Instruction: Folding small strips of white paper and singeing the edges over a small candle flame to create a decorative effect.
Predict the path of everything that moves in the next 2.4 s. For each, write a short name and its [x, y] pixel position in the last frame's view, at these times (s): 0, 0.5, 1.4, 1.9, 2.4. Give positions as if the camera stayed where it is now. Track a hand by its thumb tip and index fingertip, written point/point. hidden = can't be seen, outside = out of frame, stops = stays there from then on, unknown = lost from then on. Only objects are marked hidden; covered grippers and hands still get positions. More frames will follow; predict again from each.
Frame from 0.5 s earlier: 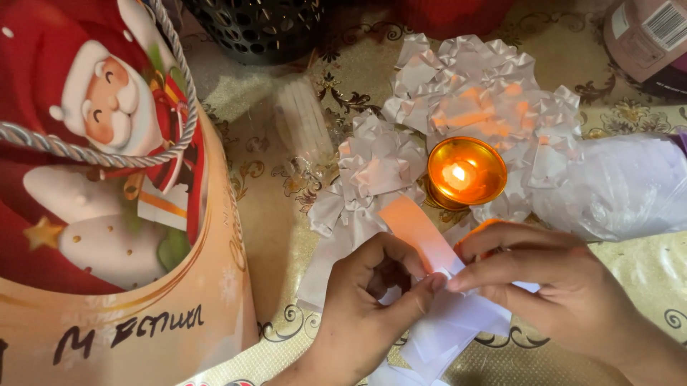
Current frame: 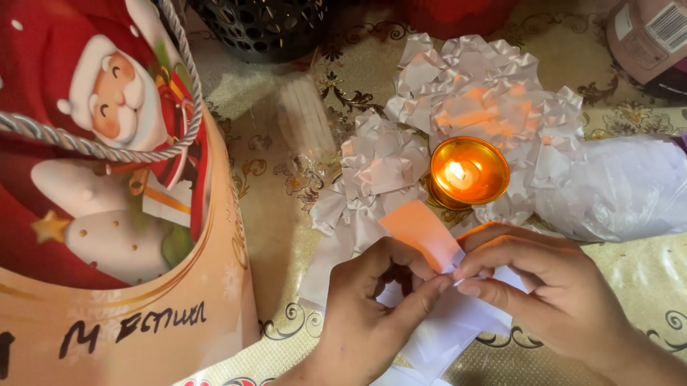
small white paper strip: [426, 237] [443, 246] [422, 251] [469, 241] [474, 220]
left hand: [446, 281]/[428, 283] [445, 280]/[438, 284] [432, 271]/[421, 287] [461, 300]/[461, 242] [476, 321]/[478, 259]
right hand: [464, 286]/[459, 280] [464, 281]/[481, 262] [450, 289]/[439, 273] [498, 252]/[497, 242] [492, 198]/[498, 188]

